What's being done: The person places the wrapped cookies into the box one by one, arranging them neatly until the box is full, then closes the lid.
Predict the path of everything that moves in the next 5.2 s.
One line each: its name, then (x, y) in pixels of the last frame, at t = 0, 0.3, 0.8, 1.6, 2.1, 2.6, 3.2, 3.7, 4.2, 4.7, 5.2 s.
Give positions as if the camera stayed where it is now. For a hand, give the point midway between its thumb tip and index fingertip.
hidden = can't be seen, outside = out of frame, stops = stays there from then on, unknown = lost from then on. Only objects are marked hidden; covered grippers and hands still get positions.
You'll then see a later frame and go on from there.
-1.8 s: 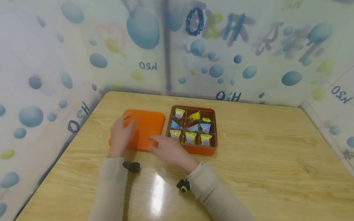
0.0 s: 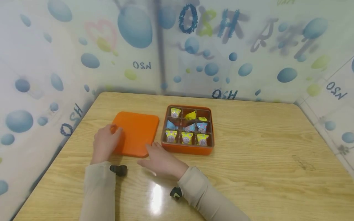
orange square lid: (133, 134) (132, 133) (131, 132) (133, 123) (141, 122) (153, 123) (167, 123) (174, 120) (181, 121) (188, 122) (190, 123)
left hand: (114, 126) (111, 124) (111, 124) (109, 122) (116, 121) (131, 120) (142, 119) (147, 117) (154, 118) (160, 122) (164, 123)
right hand: (138, 152) (138, 148) (134, 147) (139, 134) (152, 122) (165, 113) (187, 105) (195, 106) (202, 108) (208, 110) (209, 111)

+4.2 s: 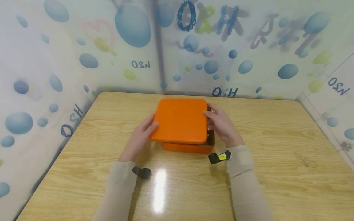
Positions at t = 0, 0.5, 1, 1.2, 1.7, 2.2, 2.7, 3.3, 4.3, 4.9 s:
orange square lid: (180, 120) (187, 121) stops
left hand: (153, 118) (160, 121) (164, 122) stops
right hand: (202, 106) (208, 109) (209, 110) (209, 110) (209, 110) (207, 112) stops

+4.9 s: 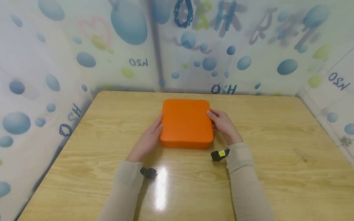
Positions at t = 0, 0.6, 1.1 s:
orange square lid: (187, 120) (188, 118) (193, 115)
orange box of wrapped cookies: (187, 126) (188, 124) (194, 121)
left hand: (160, 119) (160, 116) (166, 115)
right hand: (205, 110) (207, 107) (212, 108)

